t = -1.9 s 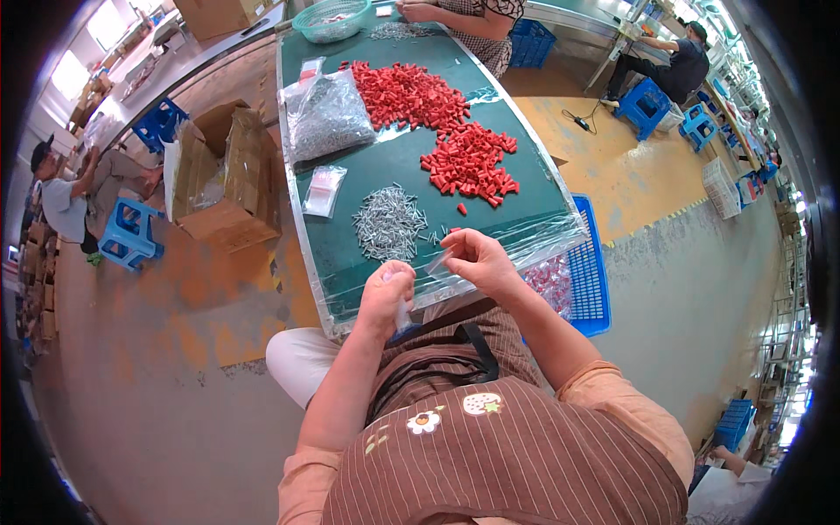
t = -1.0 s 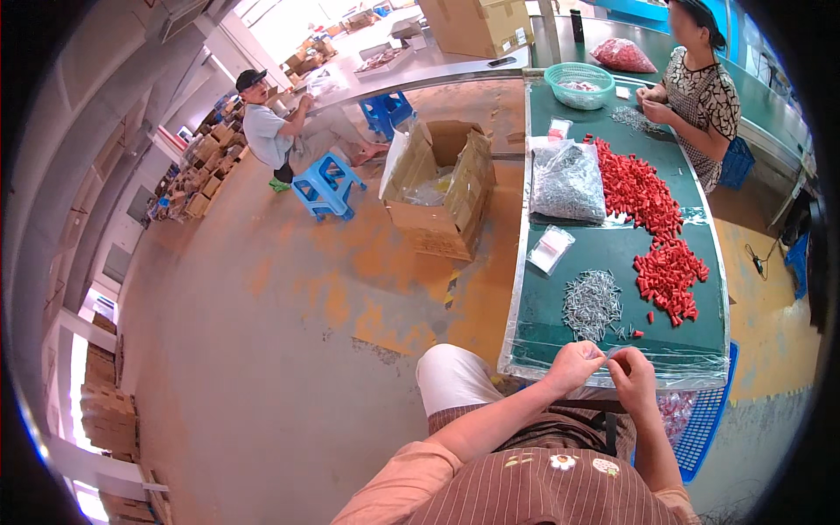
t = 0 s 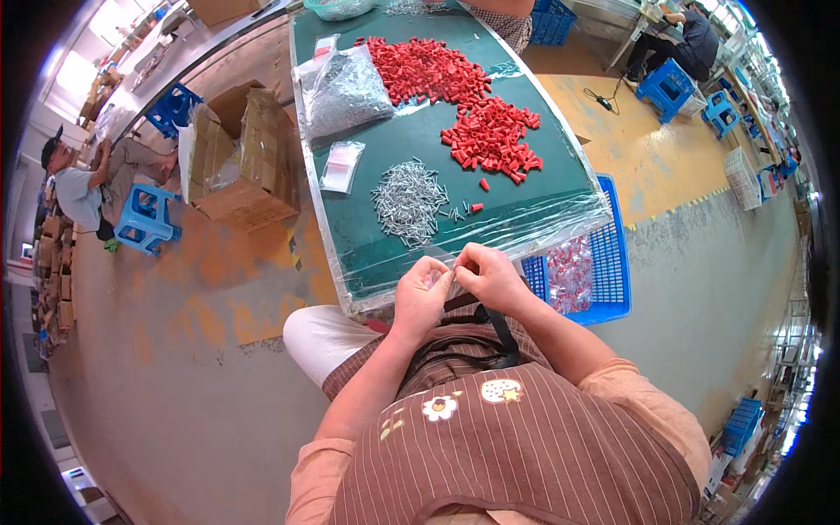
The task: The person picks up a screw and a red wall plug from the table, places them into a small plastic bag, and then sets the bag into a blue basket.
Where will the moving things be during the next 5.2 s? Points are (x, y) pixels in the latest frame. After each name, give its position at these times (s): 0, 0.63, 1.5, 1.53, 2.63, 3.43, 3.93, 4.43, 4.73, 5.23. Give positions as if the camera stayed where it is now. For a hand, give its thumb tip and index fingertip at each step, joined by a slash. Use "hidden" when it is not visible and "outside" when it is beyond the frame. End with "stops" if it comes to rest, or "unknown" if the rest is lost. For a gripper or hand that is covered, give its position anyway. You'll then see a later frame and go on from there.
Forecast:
small clear zip bag: (450, 276) (446, 283) (431, 270) (431, 272) (431, 249) (445, 239) (439, 237) (423, 241) (418, 236) (439, 244)
small bunch of clear zip bags: (432, 278) (432, 293) hidden hidden hidden hidden hidden (394, 281) (388, 277) hidden
left hand: (452, 275)/(448, 278) (444, 282)/(440, 286) (426, 274)/(419, 275) (426, 274)/(419, 274) (425, 249)/(419, 253) (437, 238)/(433, 244) (429, 238)/(429, 244) (404, 243)/(407, 250) (401, 244)/(402, 250) (437, 243)/(430, 248)
right hand: (460, 270)/(462, 268) (456, 276)/(465, 275) (458, 240)/(465, 232) (459, 232)/(467, 225) (460, 217)/(462, 217) (458, 229)/(454, 223) (456, 239)/(454, 237) (476, 231)/(473, 227) (466, 223)/(467, 222) (451, 252)/(450, 248)

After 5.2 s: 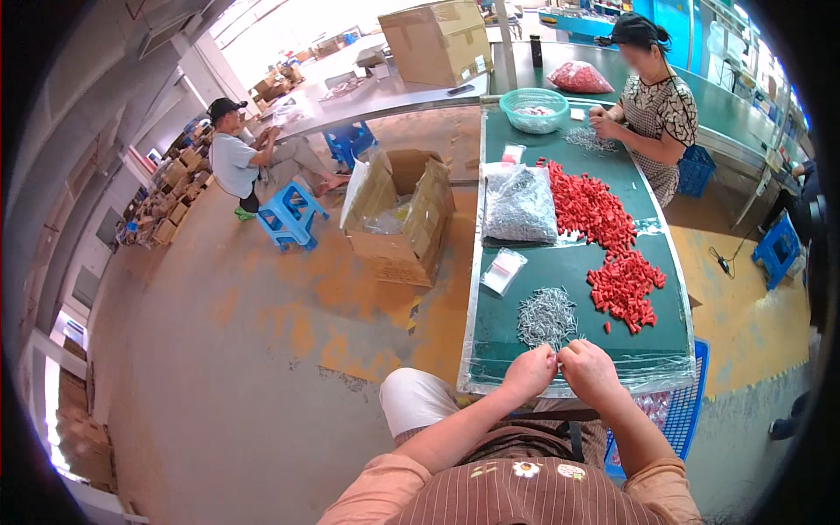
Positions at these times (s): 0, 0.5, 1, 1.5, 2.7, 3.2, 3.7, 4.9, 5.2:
right hand: (565, 369)/(566, 365) (564, 379)/(562, 371) (631, 309)/(638, 303) (627, 307)/(630, 303) (572, 363)/(570, 361) (568, 362)/(567, 360) (565, 365)/(566, 362) (577, 355)/(579, 343) (568, 359)/(568, 347)

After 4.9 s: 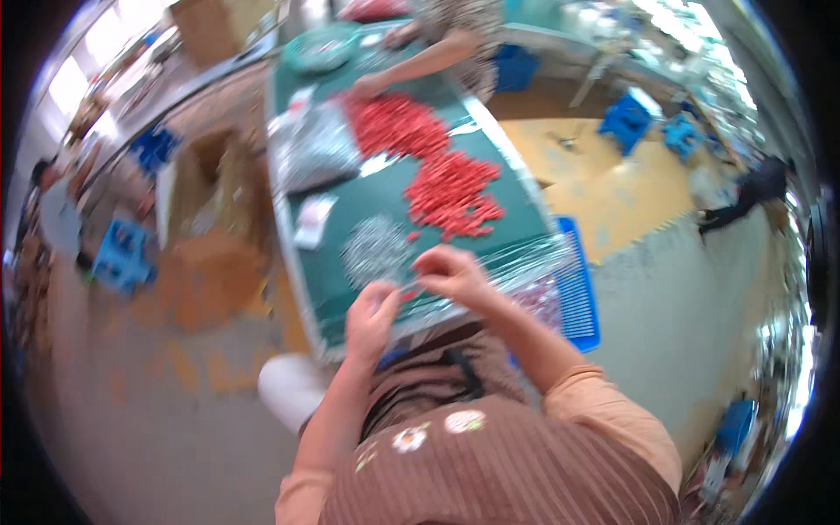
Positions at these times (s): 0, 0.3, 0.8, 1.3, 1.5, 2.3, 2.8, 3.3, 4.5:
small clear zip bag: (408, 291) (400, 297) (413, 294) (430, 296) (433, 297) (423, 307) (417, 301) stops
small bunch of clear zip bags: hidden hidden hidden (407, 353) (410, 353) (412, 349) hidden hidden (393, 318)
red wall plug: hidden hidden hidden hidden (436, 304) (431, 274) stops
left hand: (396, 295)/(397, 298) (389, 300)/(389, 302) (407, 296)/(408, 298) (425, 308)/(432, 316) (430, 309)/(437, 316) (424, 304)/(426, 306) (411, 304)/(410, 299) (413, 307)/(413, 303) (408, 310)/(405, 313)
right hand: (419, 284)/(416, 270) (411, 292)/(405, 279) (419, 294)/(416, 279) (438, 282)/(442, 271) (443, 281)/(448, 272) (434, 306)/(431, 296) (424, 303)/(419, 296) (425, 308)/(421, 288) (422, 301)/(428, 299)

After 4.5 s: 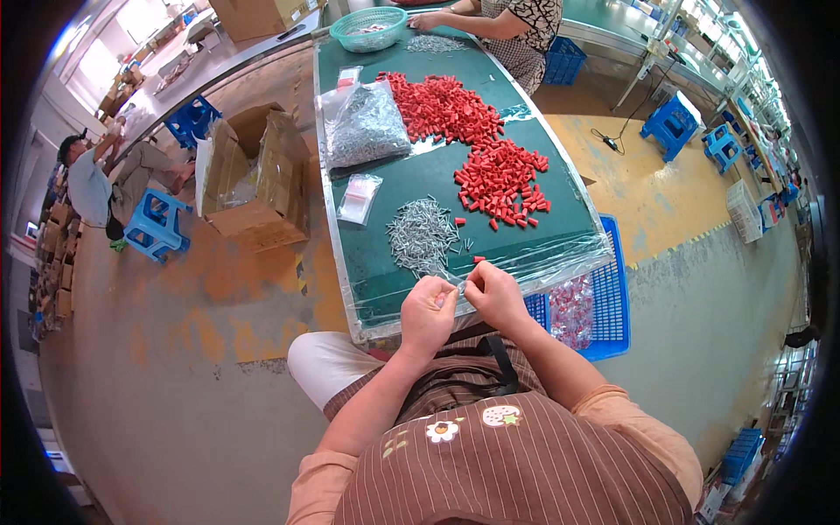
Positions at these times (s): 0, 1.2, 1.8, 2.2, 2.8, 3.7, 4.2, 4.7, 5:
small clear zip bag: (458, 286) (438, 285) (439, 280) (436, 277) (430, 281) (431, 270) (435, 272) (446, 274) (439, 267)
small bunch of clear zip bags: (438, 299) hidden hidden hidden (414, 319) hidden hidden (413, 280) (403, 275)
left hand: (454, 293)/(452, 296) (427, 286)/(425, 291) (440, 284)/(439, 287) (424, 280)/(424, 282) (419, 285)/(418, 288) (427, 276)/(424, 277) (432, 273)/(427, 278) (439, 274)/(439, 275) (430, 270)/(431, 271)
right hand: (469, 285)/(475, 284) (482, 242)/(483, 240) (449, 283)/(449, 274) (482, 257)/(478, 249) (467, 220)/(464, 216) (442, 270)/(440, 265) (446, 273)/(441, 267) (459, 270)/(458, 264) (454, 261)/(450, 250)

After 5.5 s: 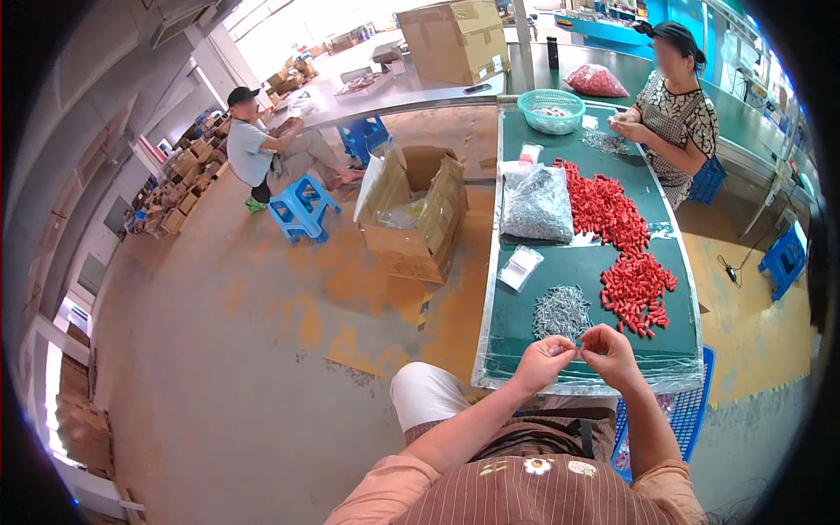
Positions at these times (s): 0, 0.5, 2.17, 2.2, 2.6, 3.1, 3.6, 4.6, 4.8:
small clear zip bag: (579, 352) (697, 364) hidden hidden hidden hidden hidden hidden hidden
small bunch of clear zip bags: (555, 352) (534, 384) hidden hidden hidden hidden hidden hidden hidden
left hand: (574, 355)/(576, 353) (549, 357)/(555, 344) (559, 366)/(559, 365) (559, 366)/(560, 365) (553, 354)/(550, 355) (557, 363)/(552, 365) (561, 364)/(556, 368) (579, 367)/(573, 373) (570, 363)/(564, 371)
right hand: (584, 352)/(586, 342) (696, 370)/(697, 363) (573, 360)/(573, 348) (573, 360)/(573, 348) (576, 349)/(581, 334) (561, 359)/(564, 359) (566, 362)/(567, 361) (584, 366)/(583, 366) (575, 362)/(579, 362)

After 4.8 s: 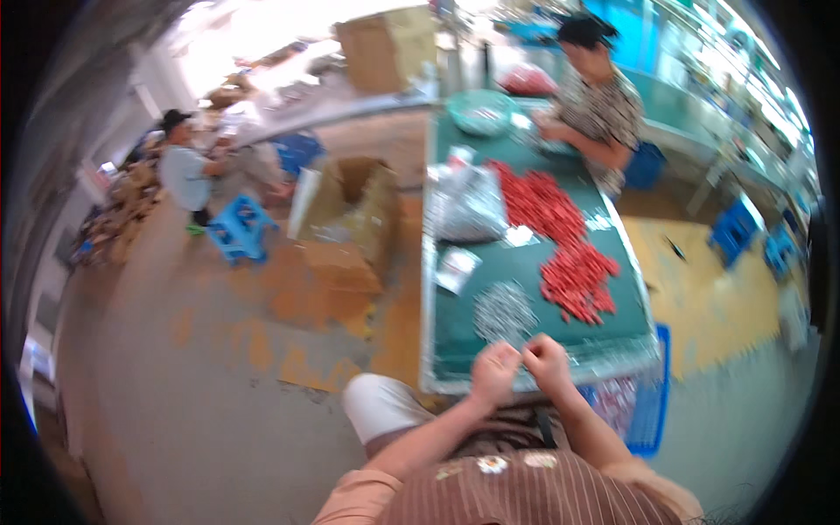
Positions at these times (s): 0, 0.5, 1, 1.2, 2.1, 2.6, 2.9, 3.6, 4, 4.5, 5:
small clear zip bag: (521, 354) (521, 353) (499, 354) stops
few small silver screws: hidden hidden hidden hidden (531, 331) (539, 325) (531, 336) (538, 344) (550, 345) (551, 348) (551, 338)
left hand: (520, 355)/(515, 364) (519, 356)/(515, 358) (493, 356)/(493, 356) (490, 355)/(489, 359) stops
right hand: (525, 353)/(530, 353) (526, 360)/(529, 358) (535, 332)/(540, 324) (536, 321)/(541, 317) (538, 332)/(540, 331) (542, 331)/(543, 329) (540, 336)/(541, 335) (547, 346)/(547, 345) (564, 347)/(553, 343) (555, 353)/(558, 344) (555, 341)/(558, 339)

